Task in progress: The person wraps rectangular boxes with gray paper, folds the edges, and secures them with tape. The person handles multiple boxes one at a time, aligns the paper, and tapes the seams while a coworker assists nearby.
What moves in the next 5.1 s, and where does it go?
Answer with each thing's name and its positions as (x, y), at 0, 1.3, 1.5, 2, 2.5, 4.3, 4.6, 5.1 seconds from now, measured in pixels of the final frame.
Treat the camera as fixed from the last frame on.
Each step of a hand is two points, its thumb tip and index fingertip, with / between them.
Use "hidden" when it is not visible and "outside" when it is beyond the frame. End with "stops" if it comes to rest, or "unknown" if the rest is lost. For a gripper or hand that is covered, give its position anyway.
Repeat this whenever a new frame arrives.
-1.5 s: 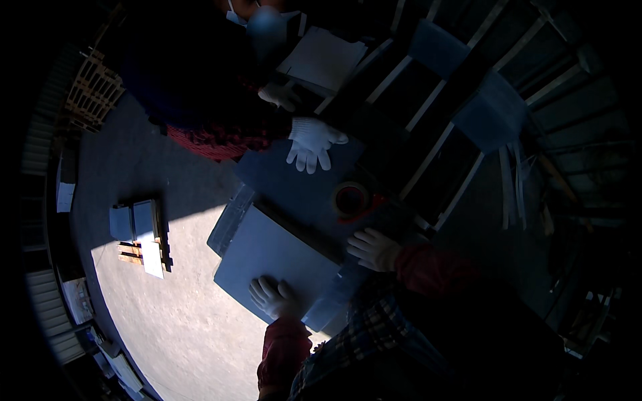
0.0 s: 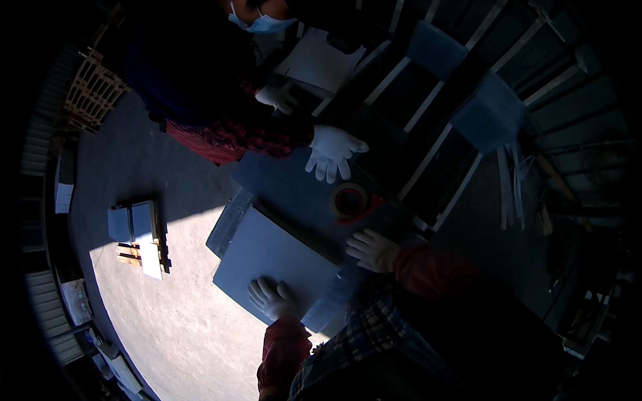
right hand: (359, 264)/(348, 250) (359, 263)/(348, 250) (359, 263)/(348, 250) (359, 263)/(348, 249) (360, 264)/(348, 250) (286, 198)/(282, 182) (259, 187)/(255, 168) (256, 195)/(249, 177)

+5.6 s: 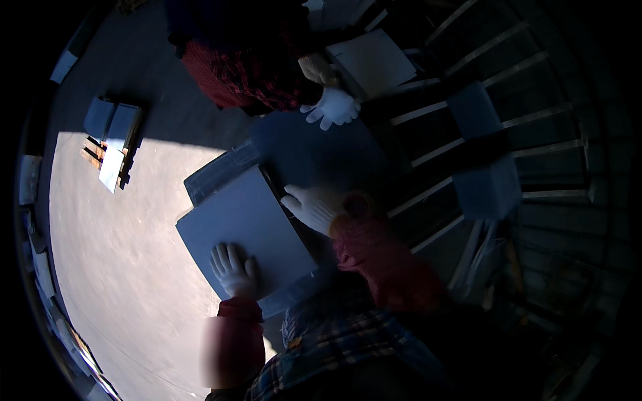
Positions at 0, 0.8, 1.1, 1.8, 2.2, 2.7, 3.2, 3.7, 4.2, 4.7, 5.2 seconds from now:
stack of gray square tiles: (248, 233) (248, 233) (248, 233) (248, 233) (248, 233) (248, 233) (244, 235) (239, 236) (248, 236) (237, 230) (227, 247)
tape roll in red dispenser: (358, 206) (350, 208) (351, 217) (360, 232) stops
left hand: (249, 259)/(228, 244) (248, 259)/(227, 245) (248, 259)/(227, 244) (249, 258)/(230, 245) (252, 257)/(232, 244) (243, 259)/(220, 248) (218, 267)/(194, 262) (205, 268)/(213, 257) (213, 269)/(224, 260) (202, 266)/(214, 256) (193, 282)/(204, 274)
right hand: (286, 198)/(291, 188) (352, 206)/(359, 188) (360, 210)/(360, 197) (312, 236)/(312, 217) (292, 272)/(285, 246) (296, 267)/(292, 241) (273, 199)/(270, 175) (265, 237)/(286, 208) (287, 243)/(305, 214) (279, 236)/(302, 210) (268, 252)/(290, 230)

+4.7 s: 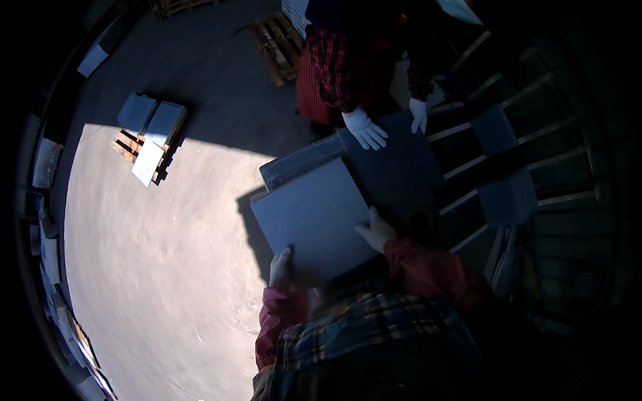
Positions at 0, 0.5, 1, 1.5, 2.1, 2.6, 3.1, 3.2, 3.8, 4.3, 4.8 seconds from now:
stack of gray square tiles: (315, 221) (305, 236) (301, 241) (328, 234) (365, 210) (365, 206) (373, 207) (371, 206) (373, 224) (360, 222) (357, 219)
left hand: (288, 247)/(294, 242) (279, 262)/(283, 258) (291, 270)/(283, 274) (360, 256)/(329, 269) (365, 204)/(342, 198) (332, 134)/(349, 139) (368, 149)/(361, 149) (365, 149)/(358, 148) (371, 150)/(369, 143) stops
right hand: (358, 225)/(375, 206) (348, 237)/(363, 222) (350, 241)/(361, 222) (363, 250)/(359, 238) (393, 276)/(407, 225) (394, 270)/(414, 224) (395, 268)/(416, 222) (395, 268)/(415, 222) (426, 247)/(416, 226) (418, 249)/(401, 241) (406, 248)/(394, 242)

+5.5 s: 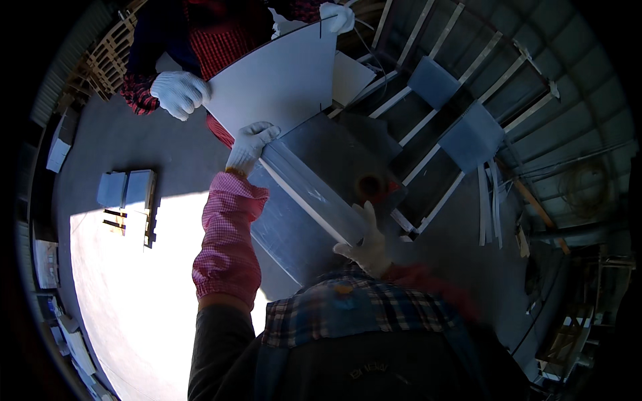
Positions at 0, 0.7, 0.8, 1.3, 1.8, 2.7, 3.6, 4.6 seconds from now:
stack of gray square tiles: (309, 193) (307, 187) (301, 184) (304, 184) (301, 183) (310, 182) (296, 188) (293, 180)
left hand: (278, 128)/(276, 130) (352, 195)/(341, 175) (361, 218)/(348, 204) (357, 211)/(350, 207) (356, 213)/(349, 208) (366, 218)/(356, 210) (354, 221)/(345, 213) (359, 208)/(345, 205)
right hand: (334, 248)/(366, 203) (336, 240)/(355, 212) (334, 239)/(352, 212) (331, 239)/(345, 213) (328, 239)/(343, 216) (327, 241)/(337, 218) (330, 243)/(336, 217) (334, 230)/(358, 201)

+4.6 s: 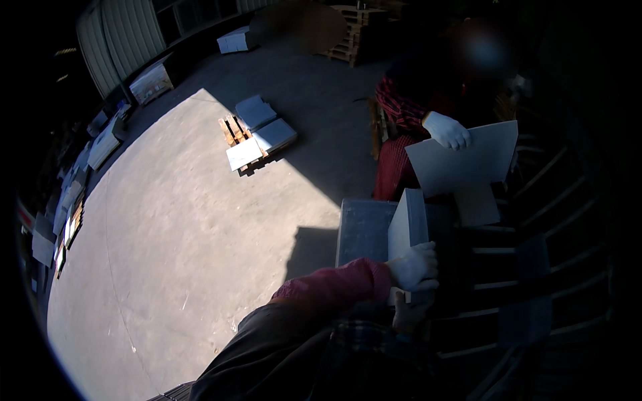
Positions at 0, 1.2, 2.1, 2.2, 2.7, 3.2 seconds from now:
right hand: (397, 291)/(428, 287) (396, 294)/(417, 286) (386, 290)/(418, 287) (386, 291)/(417, 288) (387, 290)/(415, 288) (421, 291)/(415, 292)

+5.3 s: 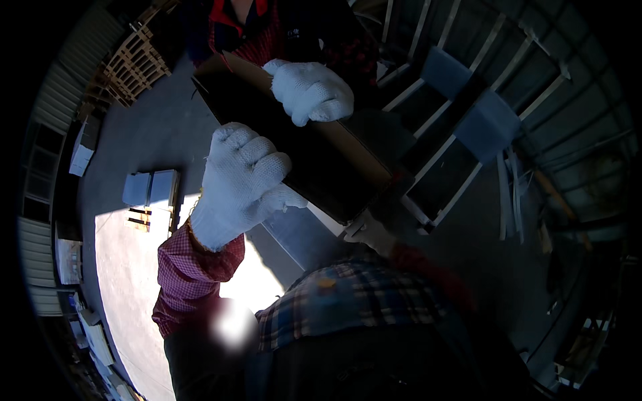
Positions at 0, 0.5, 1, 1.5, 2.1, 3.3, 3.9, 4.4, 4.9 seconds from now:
stack of gray square tiles: (323, 223) (323, 227) (309, 238) (309, 238) hidden hidden hidden hidden hidden
white cardboard box: (296, 150) (322, 158) (312, 185) (304, 180) (304, 172) (292, 185) (305, 181) stops
left hand: (302, 203)/(284, 168) (326, 192)/(320, 174) (319, 205)/(309, 192) (315, 208)/(305, 196) (321, 202)/(316, 180) (334, 187)/(328, 174) (285, 137)/(264, 135) (286, 135)/(268, 132) (283, 137)/(263, 132)
right hand: (344, 237)/(350, 206) (350, 230)/(359, 206) (337, 192)/(336, 160) (357, 214)/(366, 180) (350, 217)/(344, 196) (326, 227)/(341, 193) (330, 223)/(360, 184) (336, 221)/(354, 200) (335, 224)/(352, 204)

